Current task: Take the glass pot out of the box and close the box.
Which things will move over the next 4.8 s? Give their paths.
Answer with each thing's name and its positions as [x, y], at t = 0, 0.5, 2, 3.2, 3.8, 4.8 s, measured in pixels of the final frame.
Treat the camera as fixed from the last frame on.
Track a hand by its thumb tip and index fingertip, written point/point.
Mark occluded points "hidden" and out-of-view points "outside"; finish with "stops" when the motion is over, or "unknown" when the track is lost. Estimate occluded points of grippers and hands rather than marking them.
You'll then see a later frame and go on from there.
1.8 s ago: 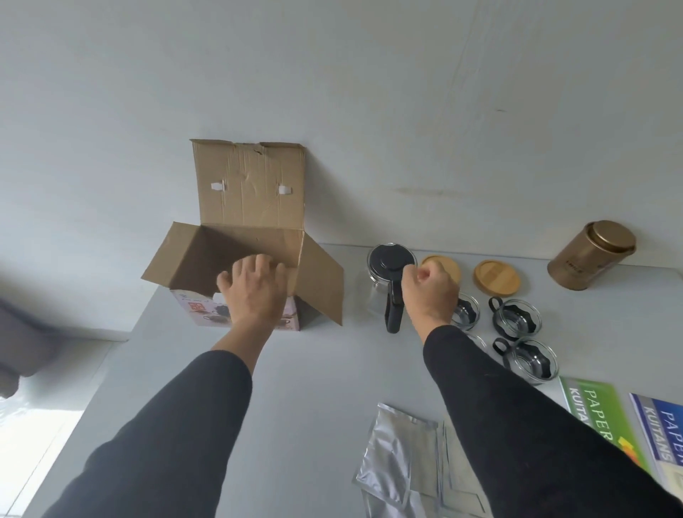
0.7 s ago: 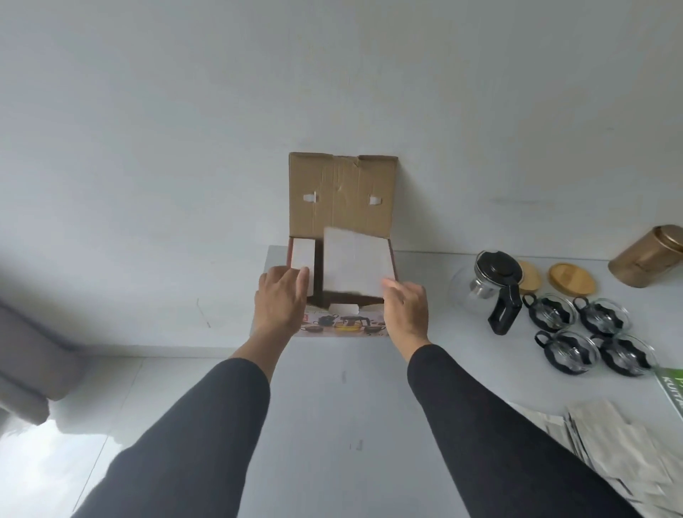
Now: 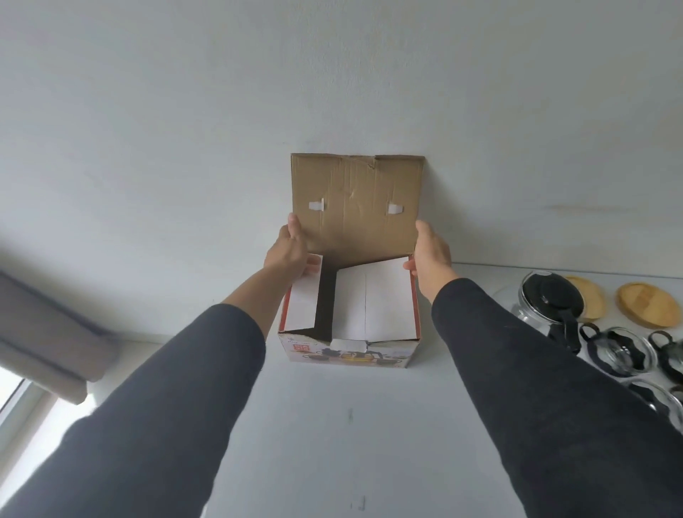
red cardboard box: [352, 302] [353, 315] [354, 306] [360, 303] [364, 289] [340, 263]
left hand: [289, 212]/[294, 226] [265, 232]/[306, 251] [291, 319]/[295, 306] [293, 320]/[294, 298] [312, 314]/[300, 269] [334, 289]/[309, 236]
right hand: [422, 224]/[417, 235] [448, 248]/[421, 263] [372, 357]/[374, 344] [362, 351]/[359, 357] [379, 326]/[387, 284] [383, 300]/[397, 255]

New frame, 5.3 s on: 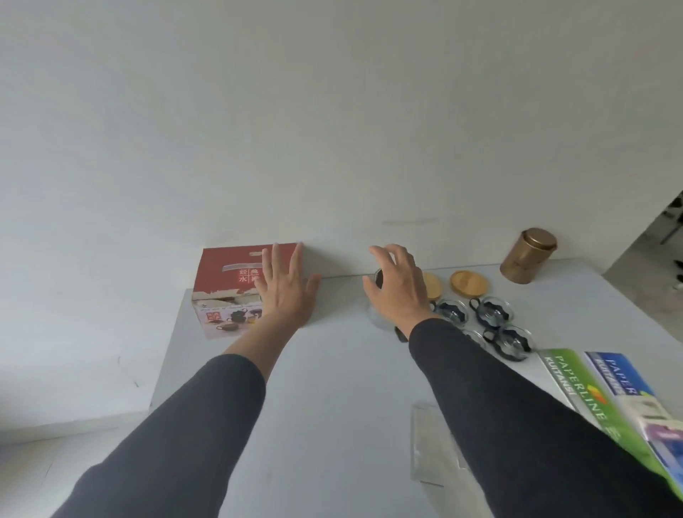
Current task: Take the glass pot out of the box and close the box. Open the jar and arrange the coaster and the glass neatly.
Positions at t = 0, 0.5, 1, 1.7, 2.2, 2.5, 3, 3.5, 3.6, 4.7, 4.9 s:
round bronze jar lid: [540, 238] [540, 238] [540, 238] [538, 238] [537, 238] [537, 238] [569, 233] [544, 299] stops
left hand: [315, 269]/[297, 241] [483, 291]/[461, 260] [549, 271]/[526, 238] [564, 262]/[517, 238] [556, 259]/[523, 239] [558, 259]/[524, 239] [544, 272]/[510, 256] [525, 299]/[511, 284] [525, 300]/[512, 283] [508, 360]/[485, 360] [514, 369]/[485, 374]
right hand: [367, 278]/[373, 252] [545, 287]/[544, 269] [603, 262]/[602, 253] [539, 242]/[545, 228] [539, 243]/[545, 233] [539, 243]/[545, 236] [571, 233]/[579, 231] [548, 300]/[558, 289] [547, 302]/[557, 290] [546, 319]/[545, 294] [528, 315]/[530, 289]

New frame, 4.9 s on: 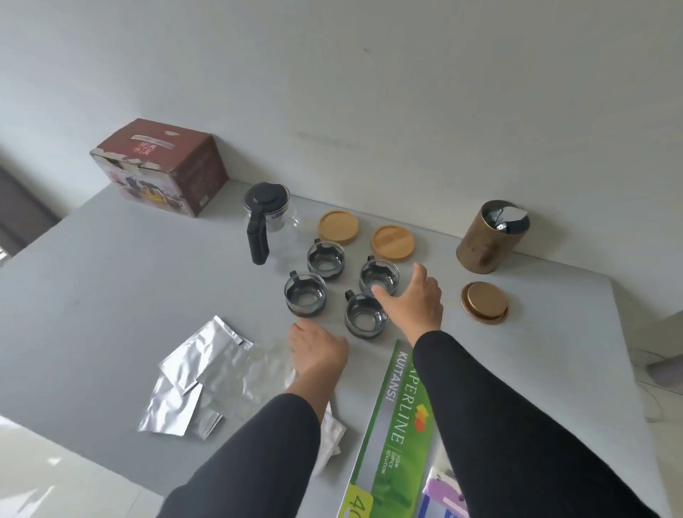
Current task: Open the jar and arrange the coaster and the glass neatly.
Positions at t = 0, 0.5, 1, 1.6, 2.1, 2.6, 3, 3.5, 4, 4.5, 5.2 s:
glass cup with black handle: [379, 277] [376, 267] [416, 281] [433, 316] [432, 316] [432, 316] [432, 316] [432, 316] [432, 316] [434, 296] [395, 231]
round bamboo coaster: [393, 241] [393, 241] [393, 241] [393, 241] [393, 241] [386, 235] [374, 268] [376, 275] stops
right hand: [375, 285]/[417, 264] [355, 267]/[394, 251] [397, 284]/[425, 270] [410, 305]/[433, 282] [387, 253]/[396, 236] [376, 251]/[397, 220] [376, 289]/[367, 245] [376, 290]/[375, 245] [404, 319]/[442, 277] [402, 305]/[446, 262] [373, 241]/[401, 204]

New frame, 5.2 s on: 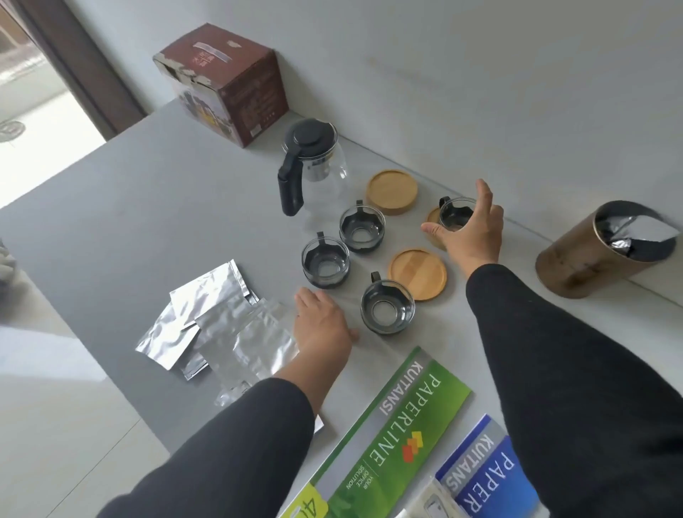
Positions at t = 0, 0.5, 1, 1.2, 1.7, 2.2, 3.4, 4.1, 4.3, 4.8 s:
glass cup with black handle: [387, 307] [387, 307] [387, 307] [382, 304] [421, 270] [420, 266] [411, 267] stops
glass cup with black handle: [362, 228] [362, 228] [362, 228] [362, 228] [362, 228] [362, 228] [358, 223] [386, 321] [381, 340] [381, 339]
left hand: [356, 324]/[320, 298] [354, 325]/[318, 297] [355, 328]/[311, 294] [353, 325]/[310, 293] [353, 326]/[311, 292] [354, 325]/[314, 295] [314, 294]/[278, 228] [312, 296]/[278, 235] [313, 297]/[279, 234] [310, 288]/[280, 229]
right hand: [423, 223]/[479, 181] [439, 220]/[493, 187] [366, 311]/[410, 272] [350, 313]/[401, 267] [387, 277]/[444, 233] [388, 276]/[438, 227] [351, 243]/[354, 209] [358, 350]/[378, 325] [353, 359]/[375, 342] [354, 301]/[385, 299]

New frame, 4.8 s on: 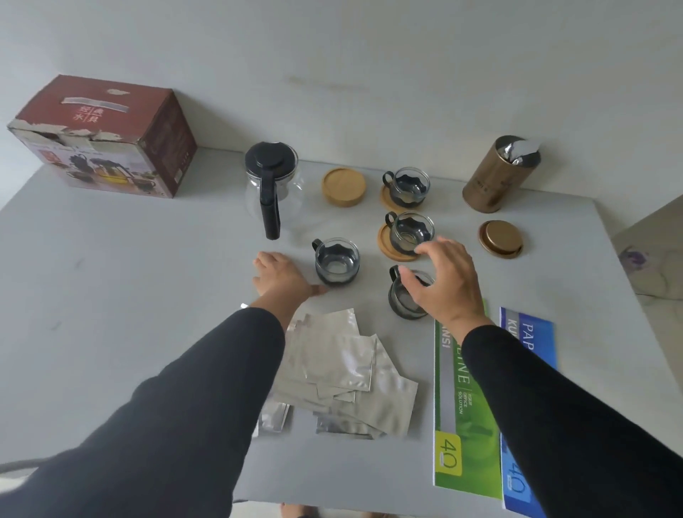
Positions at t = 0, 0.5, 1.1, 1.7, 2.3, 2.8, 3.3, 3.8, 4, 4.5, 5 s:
glass cup with black handle: [410, 295] [410, 295] [410, 295] [410, 295] [410, 295] [410, 288] [398, 244] [362, 171] [353, 172] [346, 173] [348, 176]
round bamboo coaster: [344, 185] [344, 185] [338, 184] [339, 228] stops
left hand: [328, 289]/[267, 254] [315, 280]/[253, 236] [313, 279]/[252, 234] [313, 279]/[253, 237] [310, 277]/[262, 254] [308, 281]/[268, 258] [309, 284]/[264, 253] [307, 284]/[255, 244] stops
right hand: [403, 266]/[417, 255] [341, 206]/[355, 180] [329, 200]/[348, 171] [351, 246]/[323, 202] [365, 229]/[372, 188] [379, 305]/[426, 254] [372, 252]/[407, 207] [338, 182]/[367, 136] [333, 180]/[358, 137] [325, 181]/[348, 142] [336, 184]/[355, 158]

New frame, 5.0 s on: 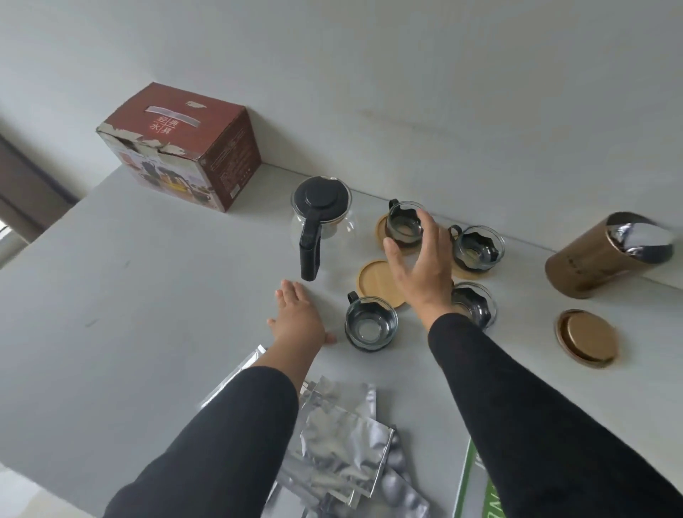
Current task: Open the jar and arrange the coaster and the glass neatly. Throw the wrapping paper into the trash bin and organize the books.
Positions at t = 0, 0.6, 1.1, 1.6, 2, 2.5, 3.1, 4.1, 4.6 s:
glass cup with black handle: [370, 324] [366, 320] [394, 273] [389, 279] [393, 282] stops
bunch of silver foil wrappers: [339, 443] [339, 443] [339, 443] [339, 443] [339, 443] [339, 443] [319, 428] [323, 435] [309, 440]
left hand: [331, 337]/[288, 280] [336, 339]/[289, 281] [332, 339]/[289, 281] [330, 337]/[288, 280] [333, 335]/[292, 281] [256, 362]/[219, 335] [276, 467]/[249, 403] [288, 440]/[288, 424] [283, 444]/[287, 434]
right hand: [388, 239]/[418, 211] [331, 335]/[378, 286] [363, 285]/[408, 237] [361, 291]/[401, 241] [385, 290]/[415, 254] [366, 408]/[409, 397] [299, 457]/[371, 432] [320, 441]/[361, 430] [281, 459]/[323, 445]

